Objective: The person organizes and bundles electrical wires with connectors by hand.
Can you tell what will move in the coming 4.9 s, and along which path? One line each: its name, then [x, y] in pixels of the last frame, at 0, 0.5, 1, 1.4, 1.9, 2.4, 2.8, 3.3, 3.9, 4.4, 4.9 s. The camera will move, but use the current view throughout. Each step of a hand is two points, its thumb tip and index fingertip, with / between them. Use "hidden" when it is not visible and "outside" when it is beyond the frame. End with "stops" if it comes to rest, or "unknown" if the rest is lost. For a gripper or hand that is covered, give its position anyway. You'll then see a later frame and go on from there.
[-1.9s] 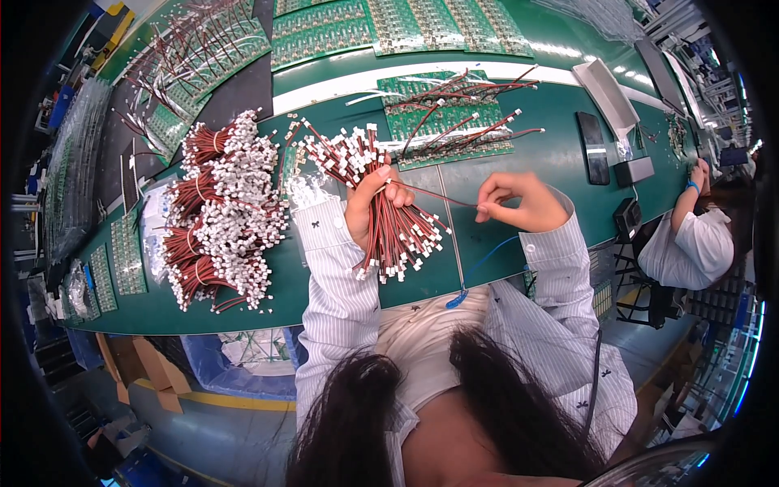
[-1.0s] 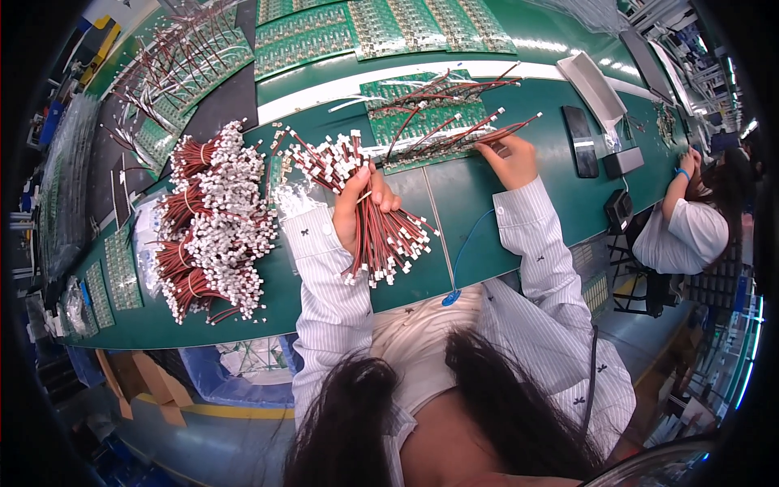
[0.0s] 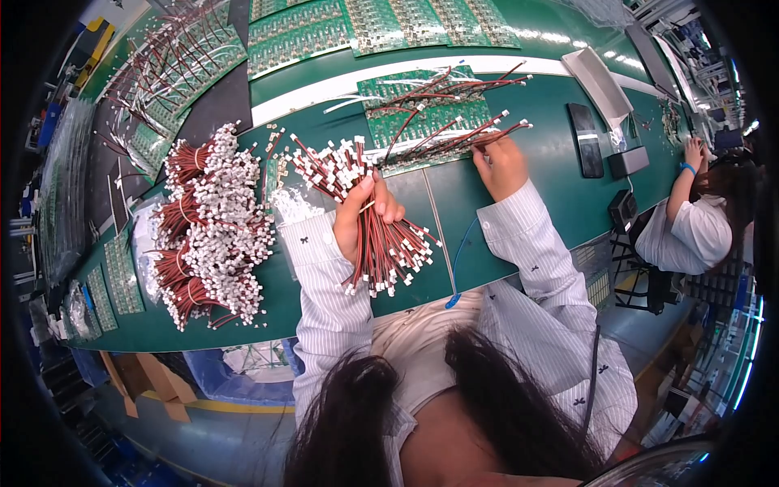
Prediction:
rubber-banded bundle of red and black wires with white connectors: [368, 214] [375, 215] [391, 220] [386, 218] [367, 213] [371, 209] [366, 205] [364, 205] [365, 207] [366, 208] [373, 212]
single red and black wire with white connectors: hidden hidden hidden [444, 185] [419, 256] [411, 227] [425, 213] [410, 217] [525, 145] [519, 126] [509, 125]
left hand: [364, 178]/[381, 176] [377, 183]/[394, 179] [406, 196]/[414, 200] [396, 190]/[408, 186] [369, 176]/[378, 173] [382, 181]/[378, 190] [381, 180]/[374, 180] [371, 174]/[371, 185] [370, 173]/[367, 174] [372, 174]/[371, 176] [379, 181]/[385, 181]
right hand: [477, 152]/[480, 145] [475, 150]/[479, 144] [422, 185]/[418, 178] [492, 155]/[488, 145] [477, 258]/[472, 255] [455, 242]/[452, 233] [465, 223]/[470, 218] [452, 234]/[458, 228] [505, 148]/[506, 147] [494, 140]/[493, 137] [485, 143]/[488, 134]

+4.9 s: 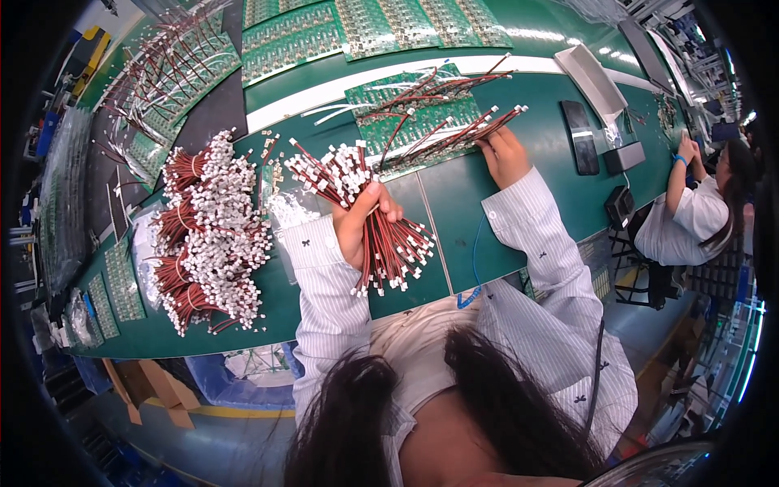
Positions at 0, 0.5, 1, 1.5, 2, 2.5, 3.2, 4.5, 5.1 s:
rubber-banded bundle of red and black wires with white connectors: [368, 214] [385, 224] [384, 222] [366, 213] [371, 216] [364, 214] [361, 208] [365, 211] [364, 214]
single red and black wire with white connectors: hidden hidden [425, 179] [426, 231] [433, 213] [422, 228] [439, 251] [520, 120] [514, 121]
left hand: [372, 184]/[378, 184] [392, 211]/[406, 203] [388, 195]/[398, 191] [370, 186]/[377, 174] [375, 192]/[382, 179] [366, 188]/[380, 172] [359, 178]/[364, 177] [368, 186]/[373, 183] [367, 191]/[374, 185]
right hand: [479, 143]/[481, 134] [418, 198]/[422, 185] [471, 146]/[464, 141] [474, 253]/[476, 249] [496, 222]/[501, 216] [482, 245]/[481, 241] [457, 278]/[458, 275] [496, 137]/[496, 133] [491, 140]/[492, 135]

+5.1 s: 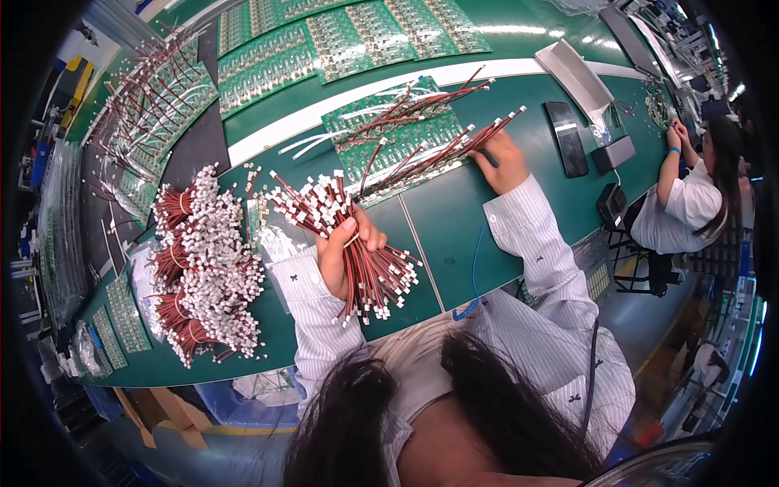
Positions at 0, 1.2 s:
rubber-banded bundle of red and black wires with white connectors: [351, 243] [328, 234]
single red and black wire with white connectors: [498, 130] [473, 116]
left hand: [351, 220]/[358, 214] [338, 213]/[331, 197]

